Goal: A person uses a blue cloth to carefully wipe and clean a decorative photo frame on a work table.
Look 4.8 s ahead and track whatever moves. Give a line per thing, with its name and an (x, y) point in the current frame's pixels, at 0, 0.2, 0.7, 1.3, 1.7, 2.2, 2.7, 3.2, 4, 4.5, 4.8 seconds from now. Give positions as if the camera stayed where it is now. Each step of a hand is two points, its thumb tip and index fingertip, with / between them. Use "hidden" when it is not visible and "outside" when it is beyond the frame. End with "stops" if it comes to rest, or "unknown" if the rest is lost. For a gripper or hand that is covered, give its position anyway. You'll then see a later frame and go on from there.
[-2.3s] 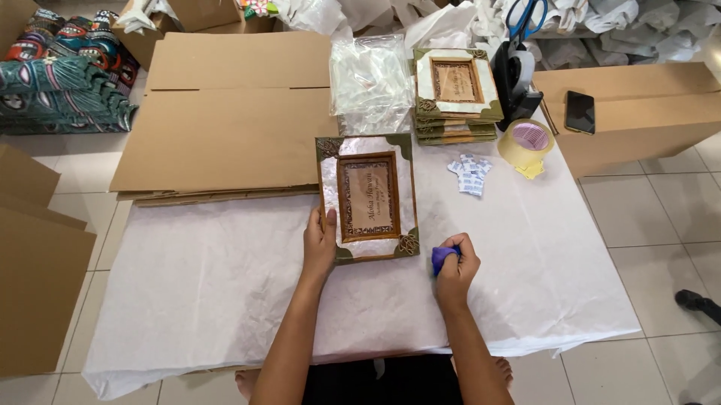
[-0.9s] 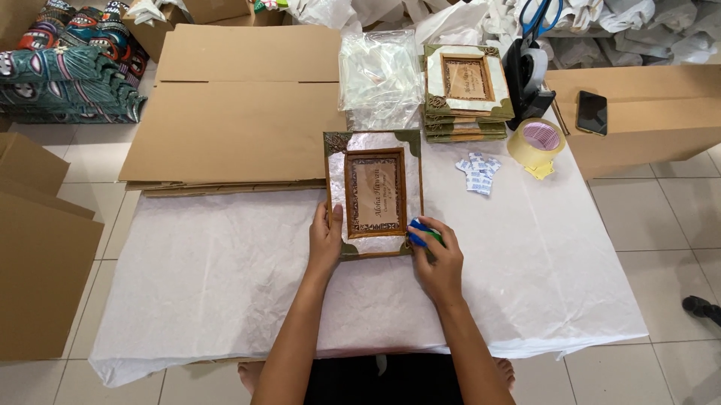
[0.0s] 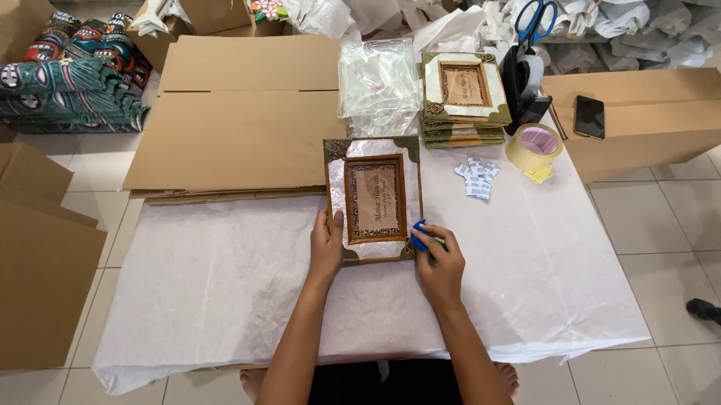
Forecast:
blue cleaning cloth: (419, 235) (425, 236) (416, 239) (436, 237) (423, 240) (436, 237) (425, 238) (433, 239) (427, 238) (418, 241) (426, 238)
right hand: (421, 240)/(412, 228) (425, 238)/(419, 227) (417, 245)/(410, 232) (437, 242)/(433, 227) (423, 241)/(417, 231) (438, 239)/(434, 228) (424, 241)/(419, 230) (431, 238)/(428, 229) (427, 240)/(422, 229) (416, 243)/(410, 234) (426, 239)/(421, 229)

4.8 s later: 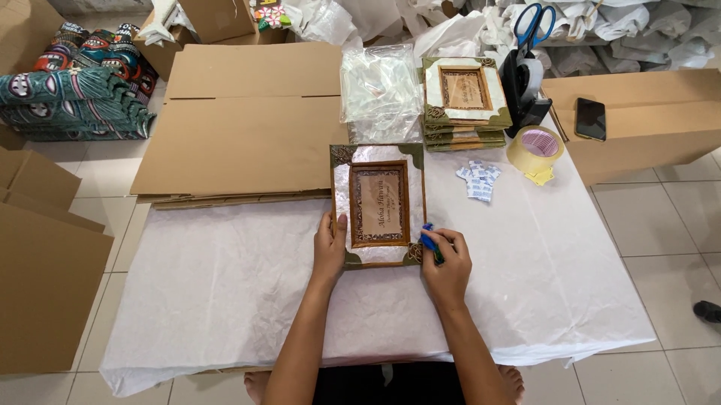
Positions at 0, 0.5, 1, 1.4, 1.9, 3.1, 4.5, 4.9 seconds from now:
blue cleaning cloth: (428, 239) (419, 241) (432, 239) (418, 243) (428, 238) (438, 237) (409, 246) (424, 239)
right hand: (428, 240)/(423, 230) (419, 244)/(411, 233) (431, 240)/(427, 228) (417, 245)/(410, 234) (427, 241)/(422, 230) (438, 238)/(437, 229) (410, 251)/(405, 238) (425, 243)/(420, 230)

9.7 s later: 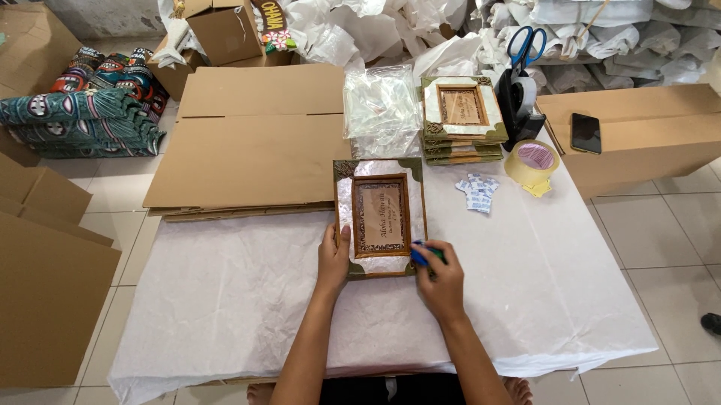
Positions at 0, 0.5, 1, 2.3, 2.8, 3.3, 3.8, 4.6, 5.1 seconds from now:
blue cleaning cloth: (418, 254) (429, 248) (416, 255) (434, 248) (421, 252) (439, 247) (430, 249) (433, 247) (422, 251)
right hand: (419, 256)/(411, 243) (431, 252)/(426, 240) (420, 259)/(409, 246) (432, 251)/(429, 239) (424, 255)/(416, 242) (438, 250)/(435, 238) (431, 252)/(427, 240) (432, 252)/(429, 240) (424, 258)/(418, 242)

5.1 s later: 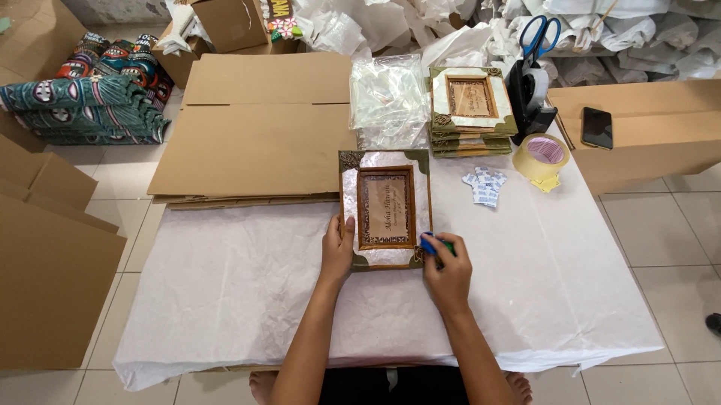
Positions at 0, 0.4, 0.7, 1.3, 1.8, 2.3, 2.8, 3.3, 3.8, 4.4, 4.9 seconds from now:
right hand: (430, 250)/(424, 235) (438, 244)/(435, 232) (419, 255)/(410, 243) (440, 245)/(438, 233) (431, 249)/(425, 237) (441, 243)/(438, 234) (432, 245)/(427, 236) (442, 244)/(439, 233) (433, 246)/(429, 236) stops

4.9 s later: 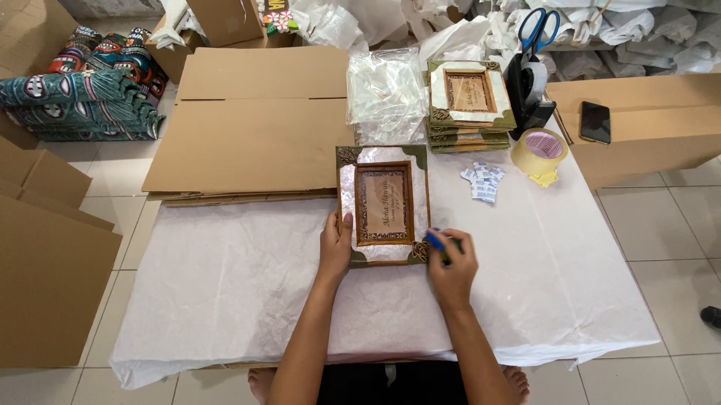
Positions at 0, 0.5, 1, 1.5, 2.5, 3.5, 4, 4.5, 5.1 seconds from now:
blue cleaning cloth: (435, 240) (432, 241) (420, 246) (435, 240) (419, 245) (423, 244) (439, 240) (425, 242) (418, 247)
right hand: (433, 243)/(430, 231) (432, 242)/(428, 232) (423, 248)/(415, 237) (434, 242)/(431, 234) (423, 248)/(415, 237) (424, 242)/(419, 235) (438, 239)/(434, 231) (428, 242)/(422, 235) (417, 247)/(412, 240)

